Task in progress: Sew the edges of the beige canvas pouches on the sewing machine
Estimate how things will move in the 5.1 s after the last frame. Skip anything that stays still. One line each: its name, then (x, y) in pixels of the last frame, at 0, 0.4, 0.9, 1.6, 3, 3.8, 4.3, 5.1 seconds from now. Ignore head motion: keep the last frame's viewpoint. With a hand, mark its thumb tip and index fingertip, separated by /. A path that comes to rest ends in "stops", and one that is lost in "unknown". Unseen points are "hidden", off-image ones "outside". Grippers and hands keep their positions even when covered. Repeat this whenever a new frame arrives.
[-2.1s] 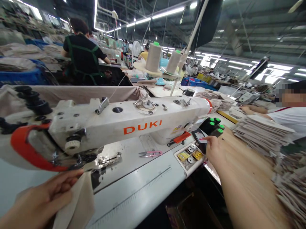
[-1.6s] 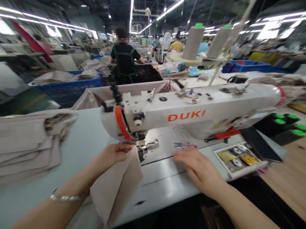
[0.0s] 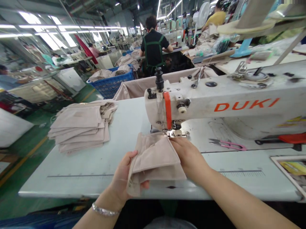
beige canvas zipper pouch: (154, 162) (157, 164) (152, 155) (154, 156) (151, 141) (148, 125) (147, 122) (143, 148)
left hand: (139, 152)/(149, 159) (162, 186)/(166, 150) (162, 182)/(173, 163) (166, 184)/(175, 181) (164, 165)/(168, 165) (164, 139)/(166, 140) (164, 133)/(164, 136) (159, 148)/(166, 143)
right hand: (171, 155)/(162, 146) (174, 188)/(169, 187) (174, 188)/(171, 187) (182, 193)/(174, 188) (177, 174)/(167, 166) (173, 148)/(167, 141) (173, 147)/(169, 141) (175, 155)/(166, 153)

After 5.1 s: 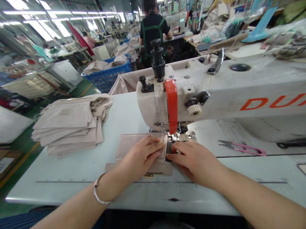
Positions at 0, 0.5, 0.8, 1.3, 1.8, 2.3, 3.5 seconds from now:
beige canvas zipper pouch: (140, 151) (141, 158) (141, 159) (143, 155) (142, 146) (140, 133) (141, 129)
left hand: (158, 152)/(167, 145) (168, 170)/(172, 153) (170, 173)/(173, 157) (168, 170)/(173, 159) (166, 160)/(170, 153) (162, 148)/(167, 143) (164, 138)/(168, 138)
right hand: (177, 160)/(167, 157) (178, 162)/(172, 162) (179, 163)/(173, 163) (181, 159)/(172, 158) (181, 156)/(170, 148) (182, 148)/(175, 143) (175, 143)/(170, 142)

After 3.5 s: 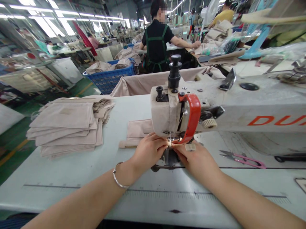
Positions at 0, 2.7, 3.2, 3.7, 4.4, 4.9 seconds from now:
beige canvas zipper pouch: (64, 115) (41, 119) (90, 147) (151, 182) outside (132, 155)
left hand: (166, 144)/(170, 145) (51, 111)/(62, 107) unknown

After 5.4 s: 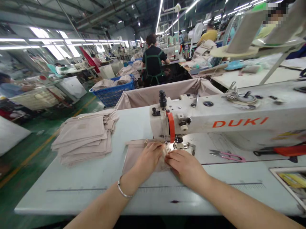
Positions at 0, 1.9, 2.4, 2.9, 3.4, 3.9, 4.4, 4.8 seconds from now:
beige canvas zipper pouch: (143, 158) (145, 156) (146, 157) (147, 158) (146, 157) (146, 152) stops
left hand: (161, 154)/(167, 148) (162, 163)/(166, 150) unknown
right hand: (171, 165)/(164, 164) (186, 158)/(182, 153) unknown

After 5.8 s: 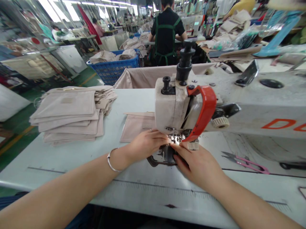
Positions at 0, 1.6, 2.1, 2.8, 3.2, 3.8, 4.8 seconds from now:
beige canvas zipper pouch: (143, 128) (141, 176) (152, 175) (152, 168) (152, 167) (152, 168) (152, 158)
left hand: (164, 143)/(171, 144) (162, 146)/(166, 149) (162, 149)/(169, 149) (121, 182)/(124, 200) (164, 216)/(175, 209) (160, 212)/(171, 214) (167, 191)/(173, 178)
right hand: (178, 156)/(172, 147) (181, 165)/(167, 158) (181, 164)/(168, 156) (173, 178)/(174, 181) (175, 223)/(170, 218) (177, 221)/(171, 219) (176, 206)/(168, 203)

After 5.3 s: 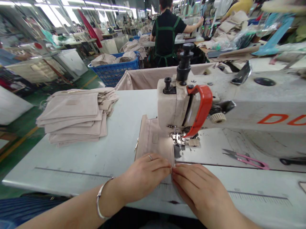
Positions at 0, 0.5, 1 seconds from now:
beige canvas zipper pouch: (155, 143) (154, 132) (152, 119)
left hand: (166, 175)/(173, 173) (166, 155)/(173, 155) (166, 139)/(171, 140)
right hand: (180, 183)/(172, 178) (176, 163)/(171, 157) (177, 155)/(171, 148)

